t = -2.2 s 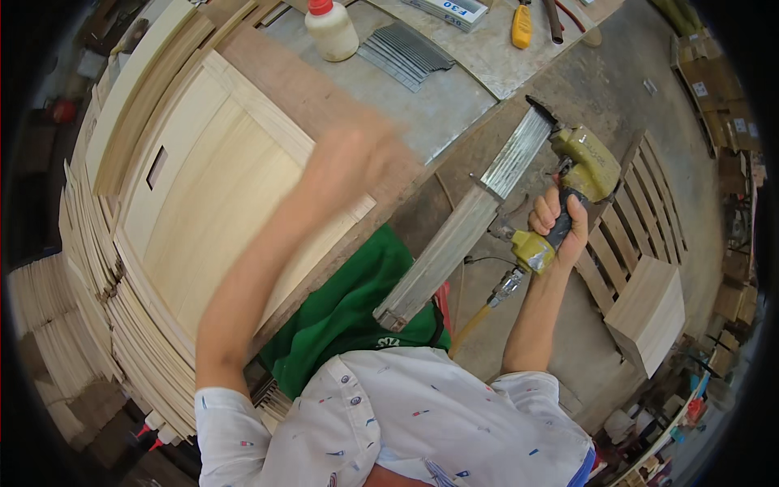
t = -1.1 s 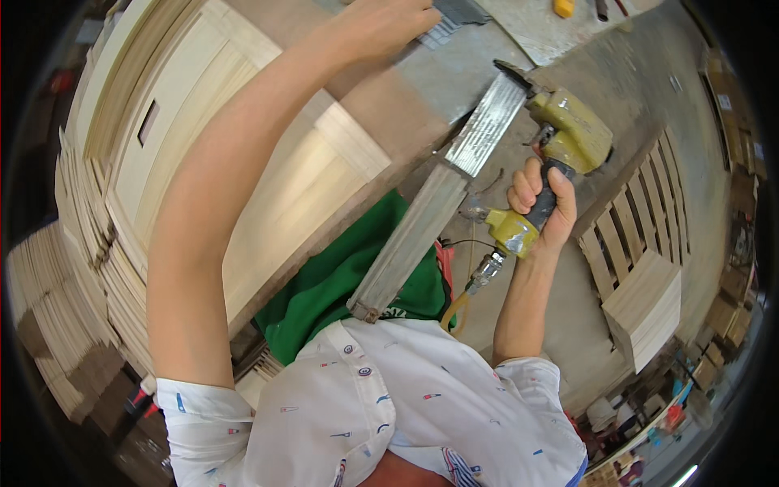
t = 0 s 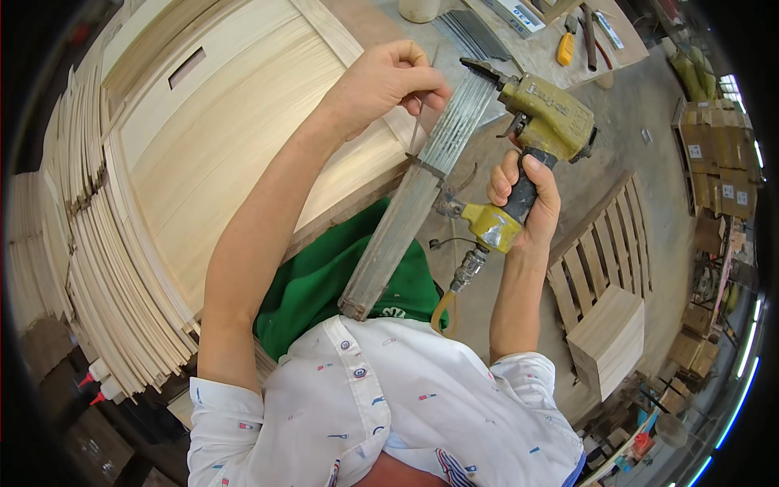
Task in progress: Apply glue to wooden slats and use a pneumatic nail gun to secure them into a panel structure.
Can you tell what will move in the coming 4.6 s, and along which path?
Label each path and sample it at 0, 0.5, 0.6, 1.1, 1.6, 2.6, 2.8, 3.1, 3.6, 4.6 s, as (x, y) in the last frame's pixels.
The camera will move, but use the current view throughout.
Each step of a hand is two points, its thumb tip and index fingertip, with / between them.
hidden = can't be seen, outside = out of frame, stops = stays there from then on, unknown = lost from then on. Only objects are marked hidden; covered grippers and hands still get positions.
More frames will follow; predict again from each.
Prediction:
yellow-green pneumatic nail gun: (542, 140) (534, 135) (532, 135) (536, 138) (531, 133) (562, 128) (539, 124) (529, 106) (347, 176) (307, 255)
strip of metal nails: (425, 100) (430, 120) (435, 118) (457, 122) (453, 120) hidden hidden hidden hidden hidden
left hand: (443, 76)/(434, 80) (437, 92)/(432, 77) (436, 92)/(431, 76) (455, 105)/(442, 98) (451, 100)/(434, 91) (409, 308)/(394, 306) (418, 288)/(398, 286) (388, 268)/(375, 263) (223, 304)/(199, 285) (212, 310)/(200, 296)
right hand: (532, 160)/(510, 133) (521, 156)/(502, 132) (519, 154)/(499, 131) (522, 157)/(510, 141) (519, 155)/(503, 141) (569, 146)/(534, 121) (549, 148)/(510, 124) (538, 167)/(514, 124) (360, 231)/(374, 207) (326, 303)/(309, 272)

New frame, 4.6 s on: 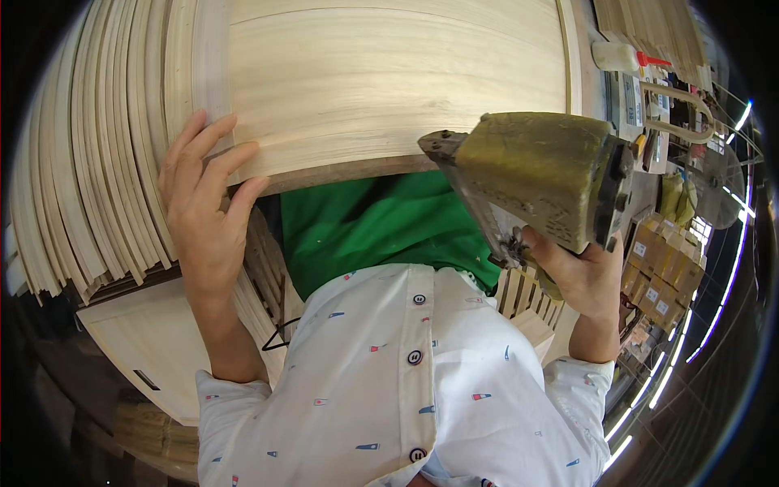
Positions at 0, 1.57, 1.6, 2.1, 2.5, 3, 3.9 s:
yellow-green pneumatic nail gun: (542, 189) (636, 204) (638, 203) (623, 167) (622, 166) (626, 164) outside
left hand: (250, 180)/(246, 150) (232, 165)/(229, 121) (242, 151)/(242, 105) (537, 29)/(562, 22) (528, 20)/(547, 6) (533, 23)/(548, 5) (541, 35)/(557, 10)
right hand: (527, 241)/(534, 205) (620, 217)/(617, 217) (622, 213)/(620, 213) (617, 177)/(616, 180) (616, 176)/(612, 185) (621, 175)/(617, 182) outside

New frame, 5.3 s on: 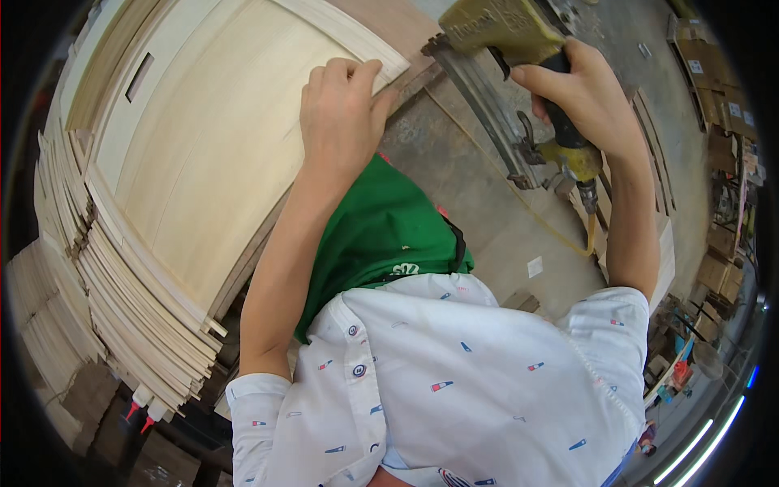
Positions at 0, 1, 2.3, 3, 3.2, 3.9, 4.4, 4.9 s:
yellow-green pneumatic nail gun: (523, 55) (484, 45) outside outside outside outside outside outside
left hand: (392, 96)/(381, 68) (389, 84)/(373, 66) (288, 227)/(266, 203) (288, 241)/(262, 220) (287, 241)/(262, 220) (287, 243)/(260, 221) (288, 244)/(261, 221) (283, 240)/(256, 216)
right hand: (517, 71)/(533, 75) (476, 71)/(491, 67) outside outside outside outside outside outside

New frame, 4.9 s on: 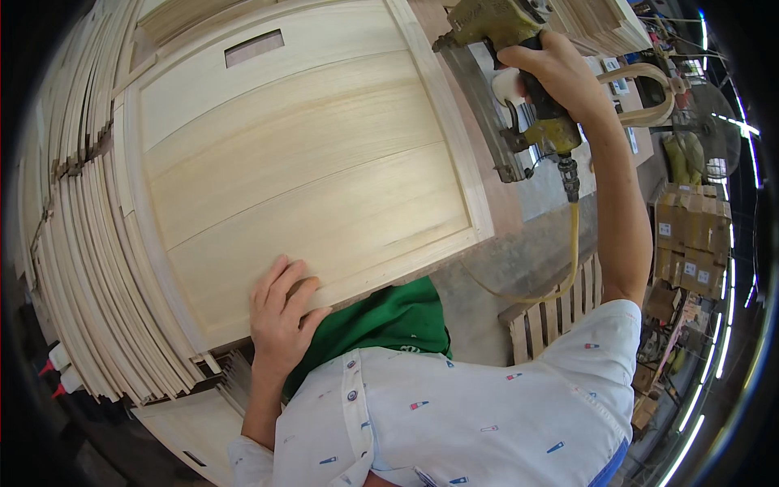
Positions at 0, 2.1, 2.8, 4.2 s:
yellow-green pneumatic nail gun: (511, 46) (577, 217) (543, 143) (551, 143)
left hand: (321, 312)/(313, 284) outside (292, 354)/(272, 347) (173, 280)/(153, 252)
right hand: (502, 54)/(511, 66) (564, 223)/(566, 215) (550, 141)/(545, 148) (487, 159)/(484, 143)

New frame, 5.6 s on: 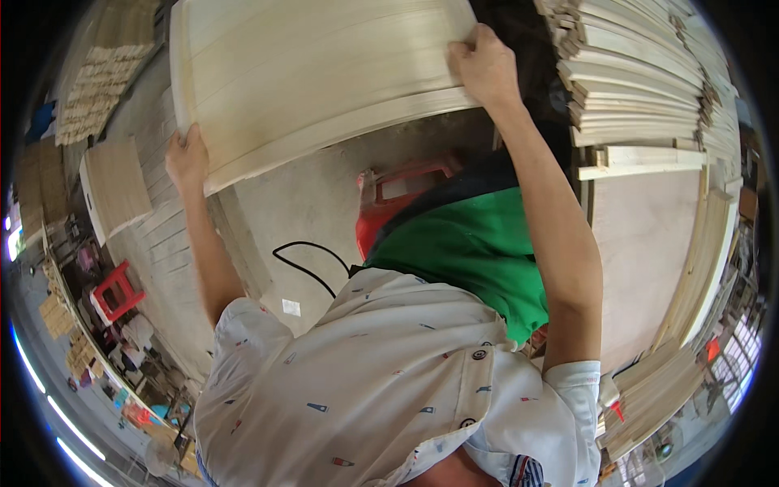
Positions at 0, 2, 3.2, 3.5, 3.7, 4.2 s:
framed wooden panel with handle slot: (323, 67) (466, 34) stops
wooden board with rectangular slot: (648, 412) (648, 412) (697, 332) (664, 265) (666, 251) (667, 256)
left hand: (195, 124)/(175, 133) (385, 46)/(389, 4) (612, 263)/(621, 266) (611, 271)/(622, 274) (612, 273)/(622, 277) (664, 222)/(677, 220)
right hand: (455, 42)/(473, 37) (602, 259)/(588, 252) (681, 361)/(695, 359) (651, 293)/(666, 286) (654, 276)/(668, 270) (639, 327)/(649, 341)

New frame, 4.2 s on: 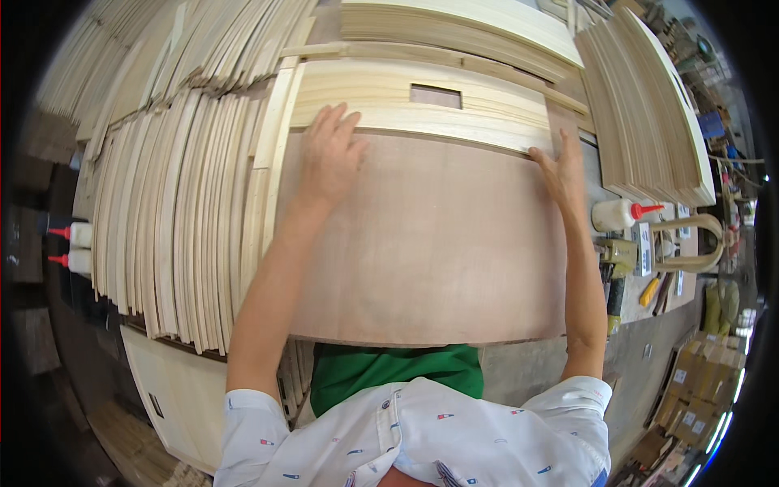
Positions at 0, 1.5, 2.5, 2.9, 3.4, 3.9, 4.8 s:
plain pale wooden board: hidden hidden hidden (421, 221) (417, 190) stops
plain pale wooden board: (469, 15) (397, 7) (423, 188) (424, 173) (416, 288) (417, 272) (414, 274)
left hand: (361, 145)/(357, 118) outside (289, 218)/(274, 197) (294, 202)/(278, 178) (292, 318)/(277, 295) (311, 316)/(296, 290) (336, 330)/(327, 283)
right hand: (532, 147)/(557, 125) (570, 53)/(569, 54) (571, 233)/(571, 218) (554, 217)/(555, 204) (558, 302)/(563, 288) (553, 295)/(563, 282) (556, 270)/(564, 256)

